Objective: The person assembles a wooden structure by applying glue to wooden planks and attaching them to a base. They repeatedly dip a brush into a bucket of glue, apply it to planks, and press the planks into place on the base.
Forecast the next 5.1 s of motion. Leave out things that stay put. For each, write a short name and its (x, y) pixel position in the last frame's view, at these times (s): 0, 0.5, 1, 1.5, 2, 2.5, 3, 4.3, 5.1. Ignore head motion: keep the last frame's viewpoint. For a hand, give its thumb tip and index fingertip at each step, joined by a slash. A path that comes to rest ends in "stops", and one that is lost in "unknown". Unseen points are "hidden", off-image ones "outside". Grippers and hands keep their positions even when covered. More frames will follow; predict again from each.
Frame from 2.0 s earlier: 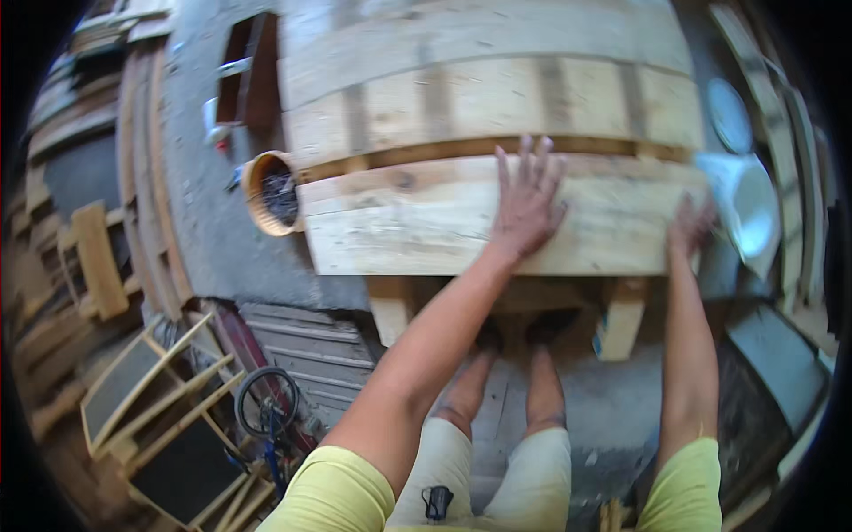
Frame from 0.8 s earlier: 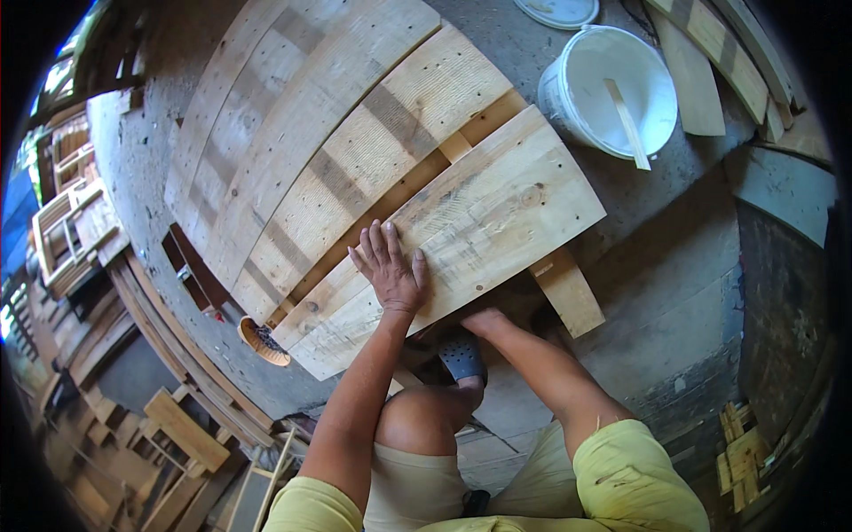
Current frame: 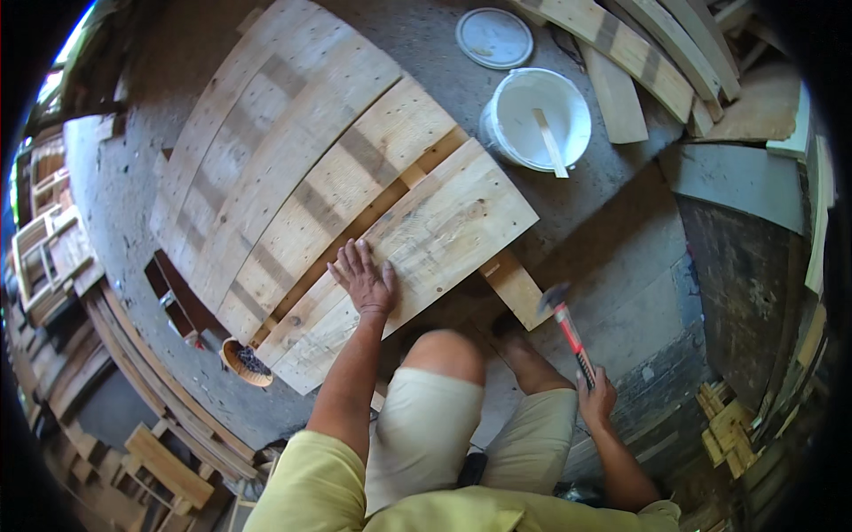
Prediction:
narrow wooden plank with a knot: (365, 247) (365, 247) (365, 247) (365, 247) (375, 240) (365, 240) (341, 203) (404, 151) (400, 149)
flat wooden glue stick: (550, 144) (550, 144) (540, 130) (559, 114) (561, 116) (541, 137) (553, 135) (577, 88) (594, 111)
hammer with red and black handle: (571, 335) (534, 252) stops
left hand: (386, 266)/(359, 242) (395, 262)/(367, 238) (389, 255)/(361, 234) (357, 270)/(337, 255) (362, 294)/(334, 254) (337, 281)/(329, 263) (302, 267)/(291, 240) (265, 253)/(256, 241) (244, 268)/(232, 256)
right hand: (577, 376)/(589, 370) (528, 275)/(538, 268) (546, 133)/(554, 127) (567, 114)/(568, 114) (587, 122)/(585, 122) (545, 144)/(537, 135) (551, 143)/(552, 131) (574, 121)/(585, 97) (601, 145)/(600, 119)

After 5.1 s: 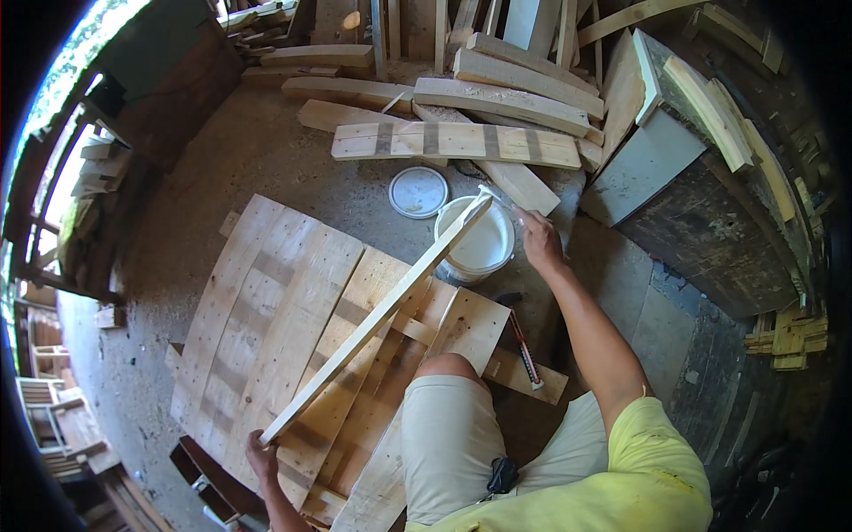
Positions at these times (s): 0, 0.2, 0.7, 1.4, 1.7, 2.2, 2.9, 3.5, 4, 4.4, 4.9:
narrow wooden plank with a knot: (383, 314) (384, 314) (385, 314) (392, 294) (390, 291) (412, 269) (435, 238) (428, 236) stops
flat wooden glue stick: (507, 206) (497, 220) (493, 224) (502, 205) (491, 228) (480, 232) (503, 206) (500, 182) (459, 226) (464, 256) (432, 304)
left hand: (277, 444)/(262, 433) (276, 442)/(263, 436) (279, 444)/(268, 439) (275, 428)/(256, 425) (273, 424)/(254, 419) (291, 405)/(270, 401) (349, 363)/(331, 357) (361, 357)/(345, 344) (365, 356)/(350, 342) (365, 355)/(351, 341) (375, 352)/(361, 338)
right hand: (524, 227)/(514, 209) (517, 234)/(504, 219) (511, 241)/(503, 228) (512, 219)/(506, 208) (509, 241)/(500, 228) (501, 246)/(491, 231) (517, 222)/(510, 209) (507, 187)/(498, 177) (474, 246)/(464, 233) (488, 275)/(474, 257) (469, 326)/(446, 306)

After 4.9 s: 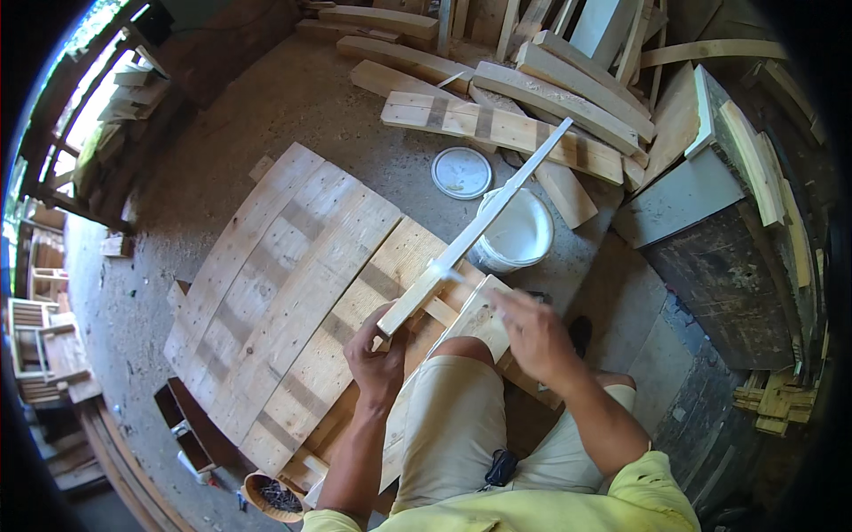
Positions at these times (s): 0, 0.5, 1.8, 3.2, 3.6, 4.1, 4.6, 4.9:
narrow wooden plank with a knot: (482, 222) (479, 226) (445, 249) (337, 395) (365, 393) (376, 397) stops
flat wooden glue stick: (471, 286) (463, 324) (545, 249) stops
left hand: (408, 324)/(396, 307) (422, 320)/(406, 301) (350, 336)/(360, 318) (330, 420)/(322, 416) (343, 424)/(335, 419) (357, 429)/(349, 414) (309, 493)/(303, 493) (311, 492)/(305, 491)
right hand: (509, 315)/(491, 291) (498, 357)/(481, 327) (499, 164)/(500, 162) (393, 291)/(398, 275) (499, 268)/(501, 259) (497, 273)/(500, 262) (499, 265)/(503, 254) (505, 264)/(509, 251)

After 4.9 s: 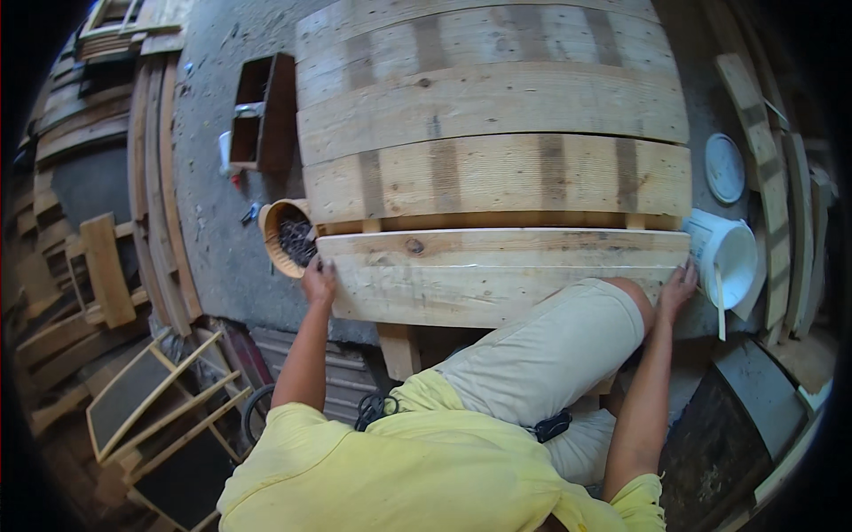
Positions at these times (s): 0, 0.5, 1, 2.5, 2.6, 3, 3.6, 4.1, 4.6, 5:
narrow wooden plank with a knot: (502, 249) (527, 249) (532, 249) (598, 264) stops
wide wooden plank with dark stripes: (498, 174) (498, 174) (498, 174) (510, 133) (515, 134) (542, 147) (541, 143) (542, 147) (548, 143) (541, 142)
flat wooden glue stick: (720, 305) (720, 305) (720, 305) (718, 269) (723, 269) (735, 243) (720, 175) (680, 193) (746, 171) (699, 189)
left hand: (328, 262)/(322, 255) (320, 265)/(316, 262) (313, 278)/(315, 266) (467, 151)/(462, 126) (473, 152)/(467, 128) (529, 163)/(511, 141) stops
right hand: (681, 262)/(689, 256) (680, 268)/(683, 256) (681, 275)/(688, 260) (722, 283)/(717, 287) (725, 288)/(719, 293) (728, 257)/(729, 241) (704, 197)/(716, 183) (673, 231)/(681, 208) (729, 199)/(740, 184) (696, 231)/(702, 207)

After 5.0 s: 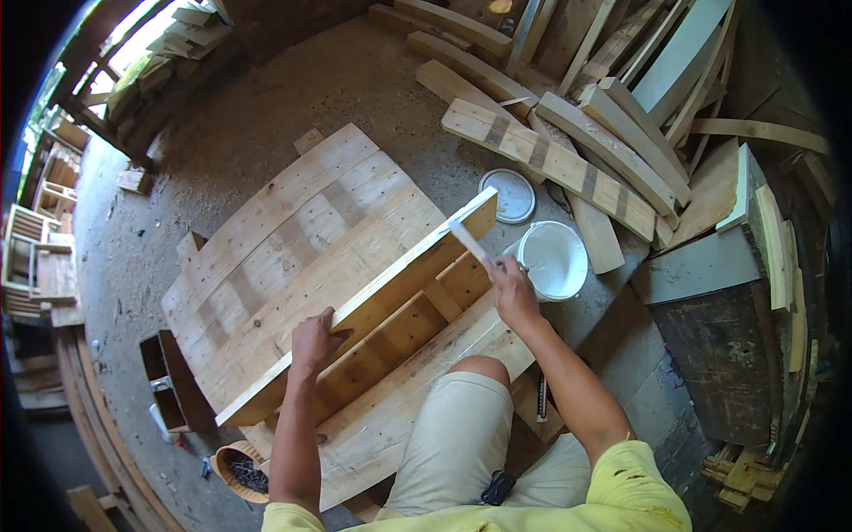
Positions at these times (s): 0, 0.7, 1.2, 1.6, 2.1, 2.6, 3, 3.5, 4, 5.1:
wide wooden plank with dark stripes: (366, 306) (372, 308) (370, 311) (370, 314) (376, 312) (498, 264) (539, 267) (538, 279) stops
flat wooden glue stick: (475, 249) (515, 227) (508, 229) (486, 246) (494, 280) (629, 309) (614, 240) (618, 256) (570, 283) (527, 332)
left hand: (354, 332)/(331, 326) (358, 338)/(339, 330) (357, 338)/(339, 331) (359, 338)/(340, 331) (350, 347)/(337, 334) (474, 291)/(464, 271) (535, 279)/(529, 262) (517, 306)/(510, 265) (345, 370)/(348, 342) (426, 372)/(424, 345)
right hand: (502, 274)/(491, 255) (533, 241)/(526, 230) (532, 244)/(526, 231) (511, 268)/(503, 254) (518, 301)/(507, 290) (637, 317)/(632, 303) (618, 266)/(616, 255) (628, 278)/(627, 264) (591, 314)/(587, 298) (554, 361)/(549, 339)

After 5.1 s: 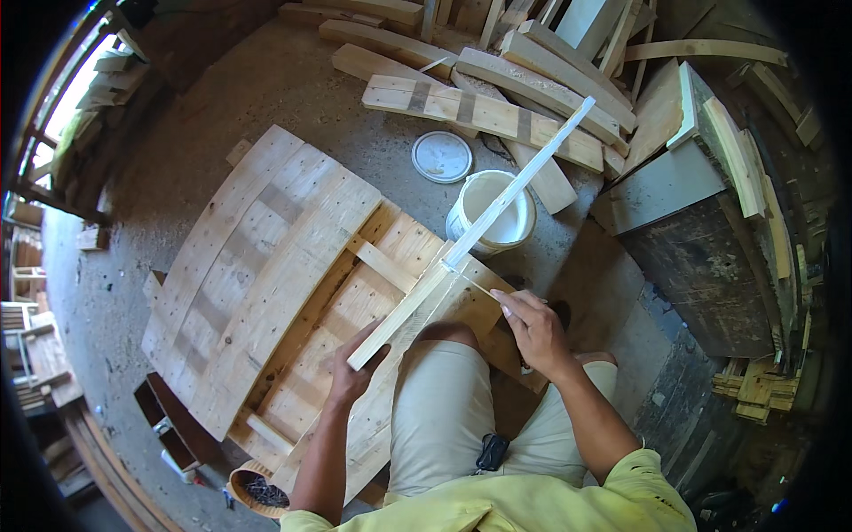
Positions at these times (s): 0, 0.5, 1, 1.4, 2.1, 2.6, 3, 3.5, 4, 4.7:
wide wooden plank with dark stripes: (475, 234) (503, 208) (504, 212) (511, 209) (509, 210) (505, 214) (504, 211) (505, 210) (509, 208) (509, 203)
flat wooden glue stick: (477, 286) (510, 223) (501, 289) (482, 243) (550, 220) (490, 300) (472, 326) (502, 313) (525, 246) (589, 155)
left hand: (390, 349)/(382, 323) (444, 302)/(439, 273) (446, 303)/(444, 271) (451, 307)/(448, 273) (448, 302)/(442, 274) (443, 310)/(442, 275) (446, 308)/(445, 274) (445, 304)/(446, 273) (442, 315)/(444, 279) (436, 310)/(434, 280)
right hand: (510, 309)/(499, 289) (520, 270)/(521, 239) (535, 327)/(525, 297) (503, 272)/(494, 279) (570, 245)/(564, 230) (528, 323)/(517, 305) (509, 352)/(496, 330) (532, 335)/(520, 312) (547, 281)/(537, 254) (599, 181)/(595, 169)

